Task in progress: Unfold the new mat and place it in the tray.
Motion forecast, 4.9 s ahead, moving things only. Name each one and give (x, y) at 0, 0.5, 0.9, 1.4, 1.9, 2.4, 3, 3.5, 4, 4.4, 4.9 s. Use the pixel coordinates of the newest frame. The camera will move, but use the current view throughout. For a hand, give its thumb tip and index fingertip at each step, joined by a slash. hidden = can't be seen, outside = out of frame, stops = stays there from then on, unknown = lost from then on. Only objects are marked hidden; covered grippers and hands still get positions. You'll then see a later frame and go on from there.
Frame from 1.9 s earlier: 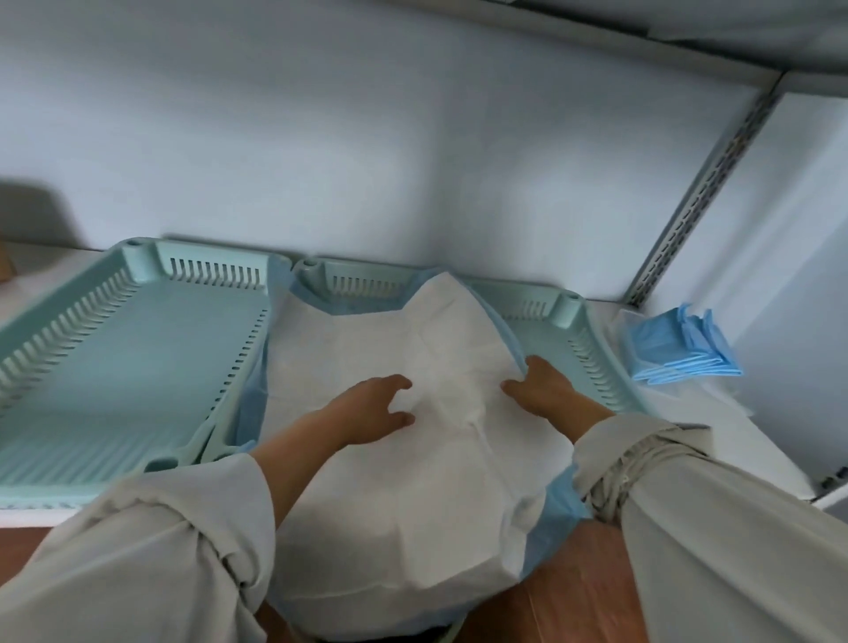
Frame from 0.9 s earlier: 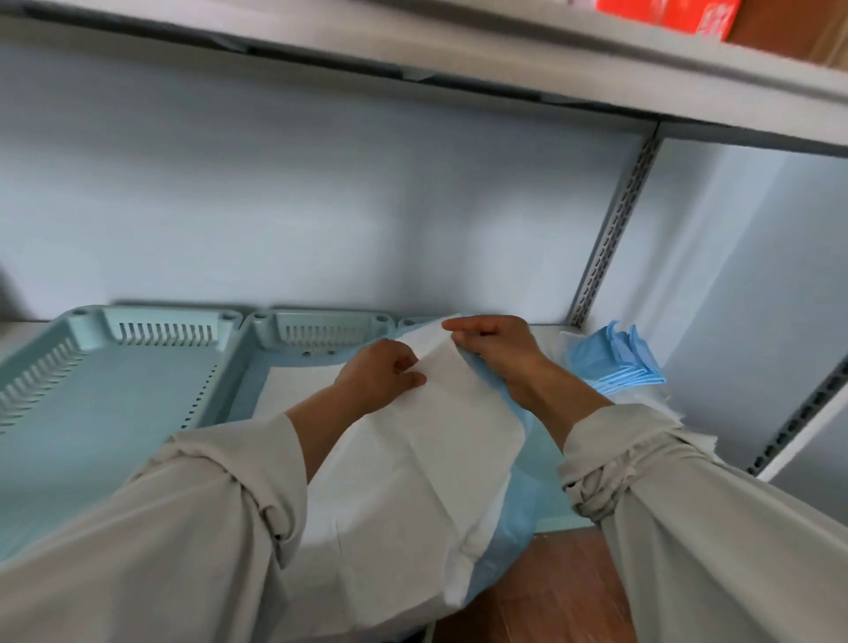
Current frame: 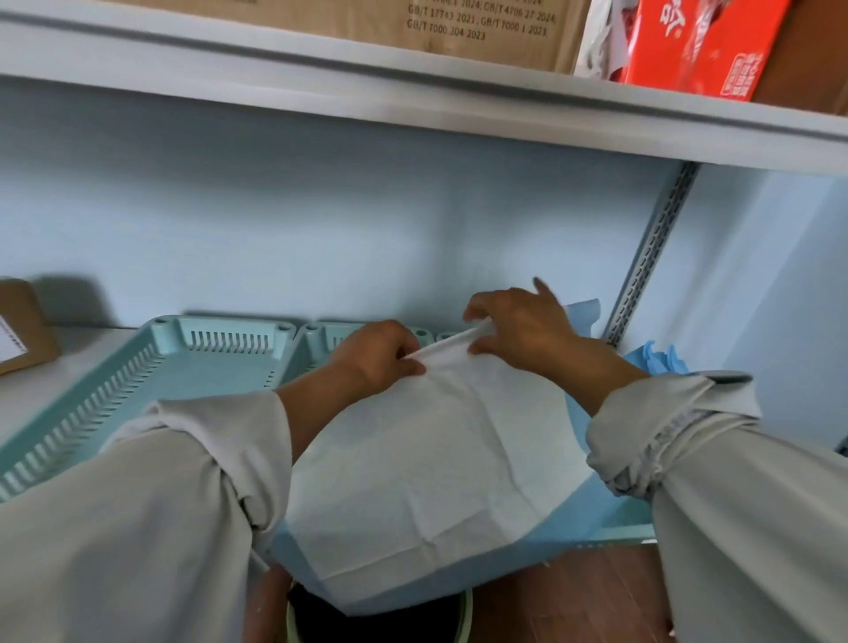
white mat with blue border: (444, 457) (425, 438) (436, 439) (419, 449) (413, 445) (414, 443) (414, 442) (461, 287) (441, 426) (439, 448) (446, 461)
left hand: (424, 363)/(413, 363) (393, 360)/(368, 358) (363, 342)/(326, 338) (385, 317)/(353, 331) (357, 286)/(357, 277) (372, 302)/(376, 307) (405, 338)/(392, 347) (424, 267)/(435, 267) (364, 412)/(381, 406) (435, 501)/(406, 453) (413, 460)/(382, 445)
right hand: (471, 332)/(467, 317) (468, 331)/(468, 322) (498, 332)/(500, 322) (415, 344)/(422, 342) (416, 343)/(430, 348) (503, 354)/(486, 334) (497, 371)/(494, 351) (545, 301)/(520, 274) (359, 475)/(382, 463) (474, 525)/(490, 499) (496, 444)/(519, 434)

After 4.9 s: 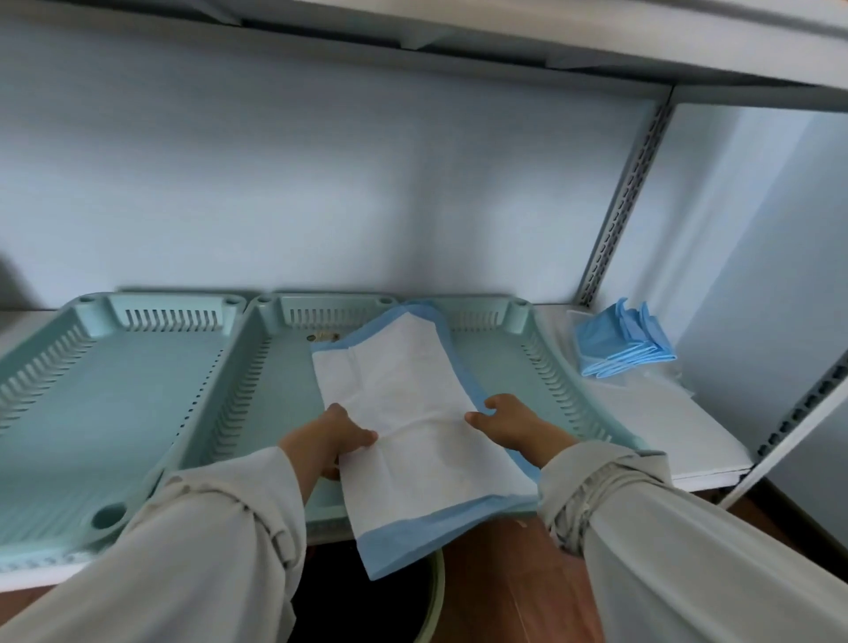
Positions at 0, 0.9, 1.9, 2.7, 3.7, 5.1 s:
white mat with blue border: (413, 431) (467, 381) (502, 401) (505, 399) (496, 405) (477, 419)
left hand: (376, 432)/(345, 418) (393, 344)/(395, 306) (467, 475)/(466, 426) (488, 499)/(505, 425) (464, 383)/(451, 364) (474, 365)/(436, 328)
right hand: (465, 410)/(489, 399) (546, 335)/(553, 332) (594, 381)/(589, 362) (576, 453)/(569, 449) (472, 418)/(470, 384) (484, 344)/(499, 327)

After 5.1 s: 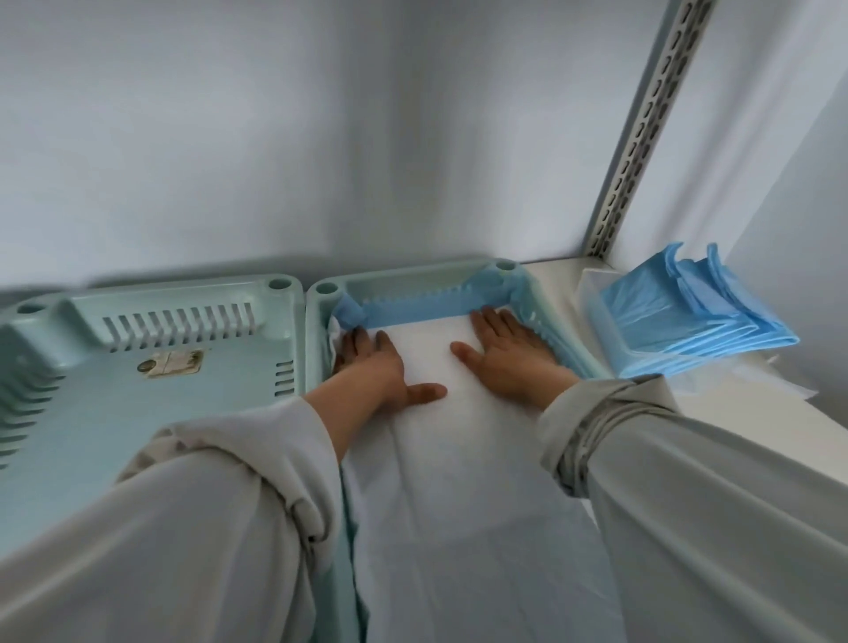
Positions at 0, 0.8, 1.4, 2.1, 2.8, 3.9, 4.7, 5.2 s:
white mat with blue border: (457, 457) (474, 482) (495, 482) (502, 491) (511, 457) stops
white mat with blue border: (669, 305) (669, 305) (669, 305) (669, 305) (669, 305) (669, 305) (654, 305) (638, 292)
light green plastic tray: (464, 457) (464, 457) (464, 457) (464, 457) (510, 508) (524, 467) stops
left hand: (442, 386)/(374, 324) (455, 456)/(419, 373) (427, 627)/(425, 508) outside/(492, 541) outside (573, 477)/(522, 455) (538, 484)/(544, 383) (532, 481)/(535, 387)
right hand: (457, 343)/(479, 309) (427, 394)/(430, 343) outside/(486, 485) outside/(572, 528) outside (605, 481)/(620, 459) (668, 318)/(681, 295) (680, 282)/(686, 254)

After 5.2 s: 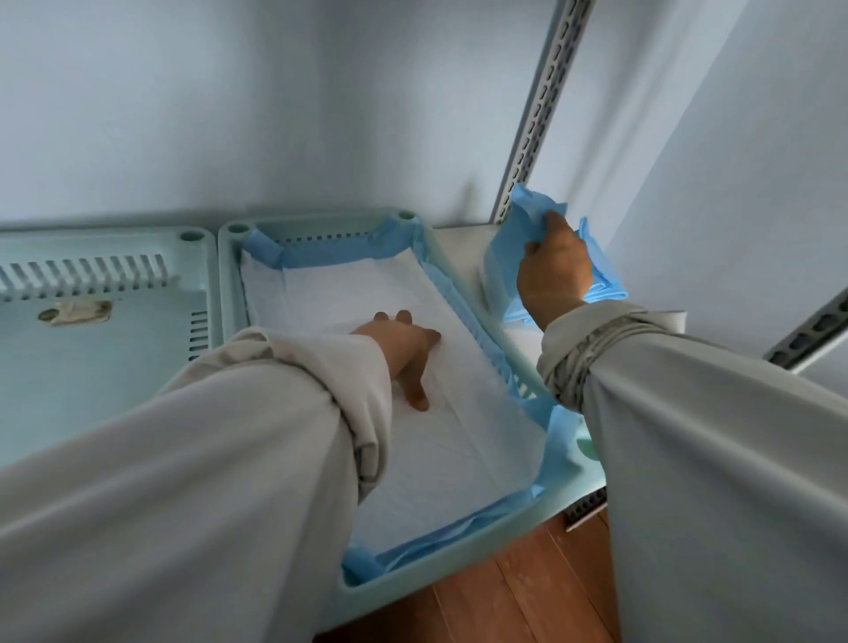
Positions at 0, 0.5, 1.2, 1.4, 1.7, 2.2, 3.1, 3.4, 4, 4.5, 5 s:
white mat with blue border: (519, 252) (462, 164) outside outside outside outside outside outside outside outside (206, 441)
left hand: (423, 404)/(435, 332) (372, 333)/(352, 258) outside outside outside outside outside outside outside outside (99, 509)/(90, 451)
right hand: (545, 243)/(553, 220) (512, 118)/(505, 65) outside outside outside (11, 441)/outside outside/(64, 392) (35, 461)/outside outside outside (392, 375)/(391, 313)

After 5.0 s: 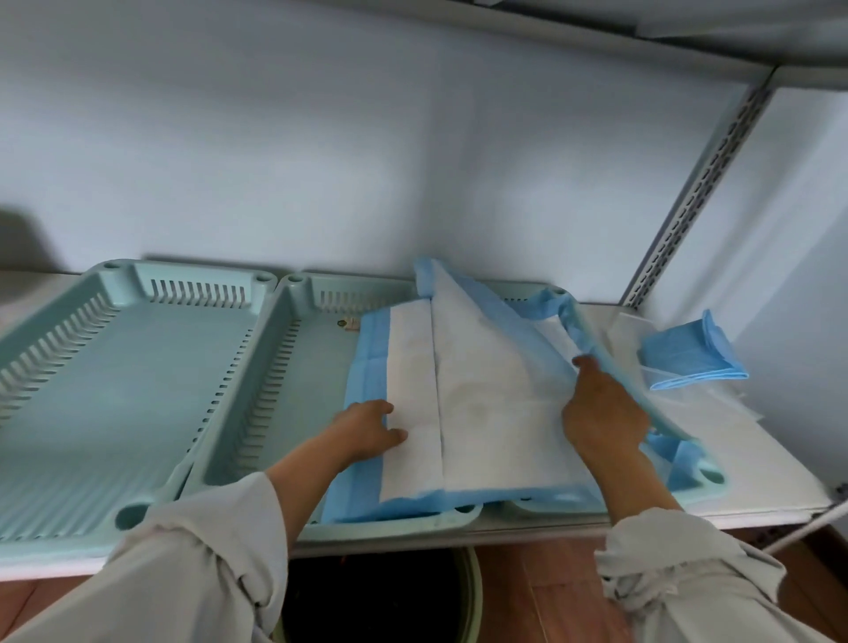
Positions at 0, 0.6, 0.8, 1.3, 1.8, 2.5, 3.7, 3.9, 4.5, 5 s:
white mat with blue border: (470, 404) (459, 394) (459, 395) (436, 401) (371, 403) (376, 393) (415, 447) (392, 452) (422, 442) (439, 453)
left hand: (406, 429)/(388, 402) (413, 418)/(393, 405) (406, 437)/(400, 435) (370, 354)/(356, 324) (213, 357)/(214, 276) (417, 442)/(414, 423) (337, 435)/(327, 442) (326, 449)/(323, 444) (414, 369)/(418, 363) (434, 367)/(435, 354)
right hand: (582, 389)/(580, 355) (401, 454)/(411, 406) (394, 444)/(403, 395) (359, 411)/(376, 359) (317, 477)/(321, 433) (462, 413)/(467, 396) (416, 526)/(446, 549) (398, 477)/(426, 494) (447, 368)/(473, 341) (479, 367)/(512, 357)

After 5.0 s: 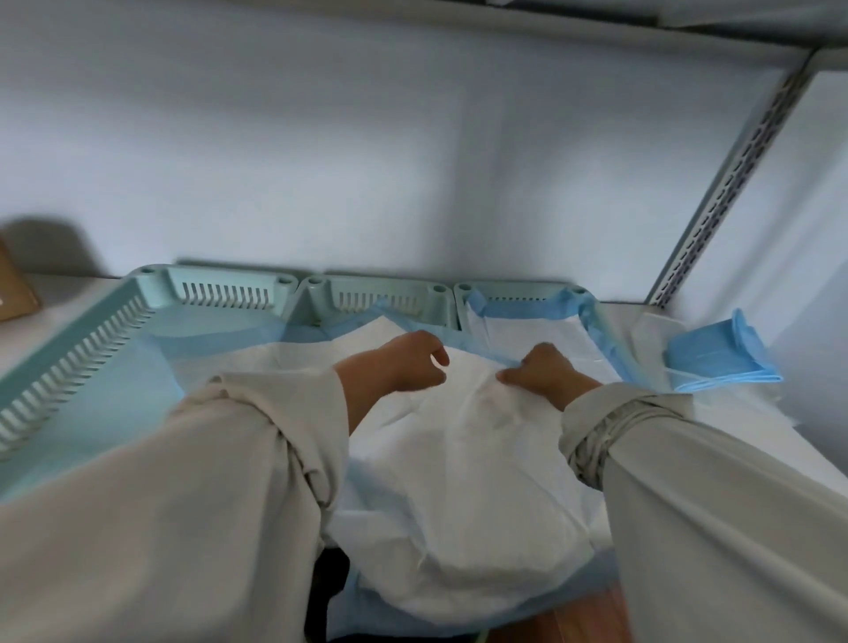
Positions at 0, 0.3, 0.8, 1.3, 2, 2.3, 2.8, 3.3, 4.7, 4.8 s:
white mat with blue border: (450, 457) (466, 466) (477, 458) (451, 461) (444, 416) (442, 414) (442, 394) (404, 451) (406, 421) (406, 419)
left hand: (443, 372)/(446, 358) (470, 408)/(455, 364) (469, 357)/(455, 355) (474, 321)/(459, 306) (388, 304)/(354, 258) (356, 316)/(327, 310) (342, 245)/(333, 265) (336, 329)/(330, 298) (284, 260)/(275, 243) (271, 250)/(270, 224)
right hand: (491, 372)/(526, 361) (486, 365)/(505, 356) (513, 292)/(529, 245) (482, 282)/(470, 280) (509, 260)/(509, 250) (527, 265)/(527, 262) (522, 299)/(521, 273) (392, 344)/(409, 351) (431, 326)/(452, 329) (437, 323)/(455, 328)

